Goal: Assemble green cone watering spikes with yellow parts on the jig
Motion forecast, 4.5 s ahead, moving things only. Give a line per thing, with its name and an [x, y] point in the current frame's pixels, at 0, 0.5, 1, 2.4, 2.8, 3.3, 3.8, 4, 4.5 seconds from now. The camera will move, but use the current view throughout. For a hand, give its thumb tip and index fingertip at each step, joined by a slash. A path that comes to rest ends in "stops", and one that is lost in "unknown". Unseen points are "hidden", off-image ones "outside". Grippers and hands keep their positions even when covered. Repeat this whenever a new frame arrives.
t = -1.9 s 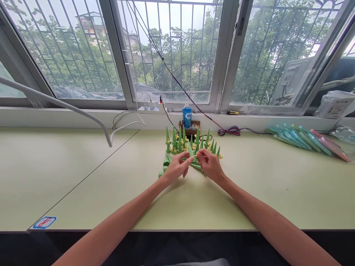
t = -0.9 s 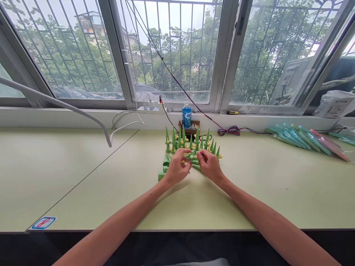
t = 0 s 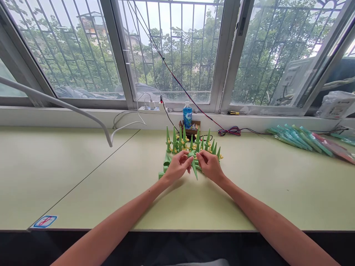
left hand: [195, 158]/[192, 157] [195, 159]/[192, 153] [188, 150]/[194, 170] [191, 154]/[194, 155] [194, 155]/[193, 159] [197, 163]/[194, 157] [189, 152]/[190, 159] [188, 151]/[189, 173] [189, 152]/[197, 170]

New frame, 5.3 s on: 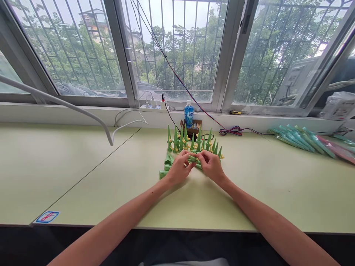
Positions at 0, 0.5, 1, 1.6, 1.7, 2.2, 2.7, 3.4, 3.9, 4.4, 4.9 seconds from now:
left hand: [198, 162]/[199, 158] [194, 152]/[196, 166] [200, 164]/[196, 161] [194, 155]/[191, 160] [192, 151]/[193, 161] [196, 156]/[194, 160] [198, 162]/[196, 160] [197, 155]/[194, 157] [198, 162]/[195, 152] [189, 149]/[191, 162] [192, 150]/[197, 163]

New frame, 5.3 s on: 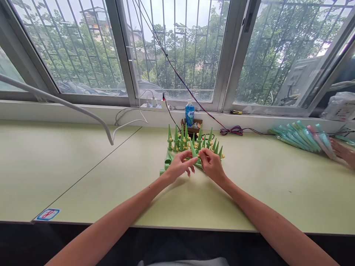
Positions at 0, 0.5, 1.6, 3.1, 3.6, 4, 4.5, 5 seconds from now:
green cone watering spike with yellow valve: [195, 154] [194, 157] [196, 161] [194, 155] [195, 159] [195, 154] stops
left hand: [199, 159]/[195, 159] [197, 161]/[198, 157] [198, 156]/[194, 153] [192, 149]/[195, 165] [196, 155]/[195, 161] [199, 159]/[196, 161] [197, 160]/[198, 158] [192, 150]/[193, 162]

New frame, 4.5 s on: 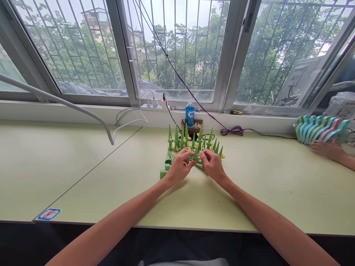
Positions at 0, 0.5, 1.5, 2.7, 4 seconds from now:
left hand: [197, 160]/[198, 158] [193, 150]/[193, 162] [199, 162]/[195, 155] [196, 153]/[196, 161] [195, 151]/[197, 166]

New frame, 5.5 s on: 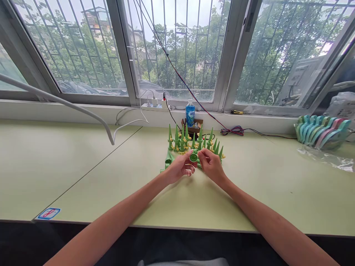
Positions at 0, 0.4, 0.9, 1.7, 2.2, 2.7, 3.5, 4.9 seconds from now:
left hand: [194, 150]/[195, 161] [201, 161]/[196, 163] [199, 160]/[197, 155] [200, 159]/[196, 162] [199, 160]/[197, 156] [192, 150]/[194, 168] [199, 160]/[197, 161] [200, 163]/[196, 161]

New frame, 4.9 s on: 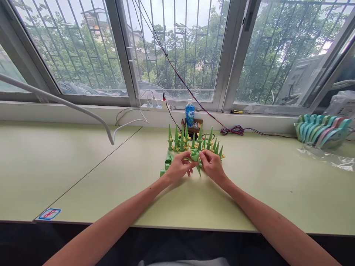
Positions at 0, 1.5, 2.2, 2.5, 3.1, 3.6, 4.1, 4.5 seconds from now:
green cone watering spike with yellow valve: [196, 159] [196, 156] [195, 155] [196, 157] [195, 153] [194, 158] [195, 155] [198, 152]
left hand: [200, 163]/[196, 161] [201, 164]/[196, 162] [193, 150]/[195, 165] [197, 156]/[194, 164] [198, 157]/[192, 156] [193, 151]/[195, 163] [198, 160]/[196, 158] [194, 152]/[193, 159]

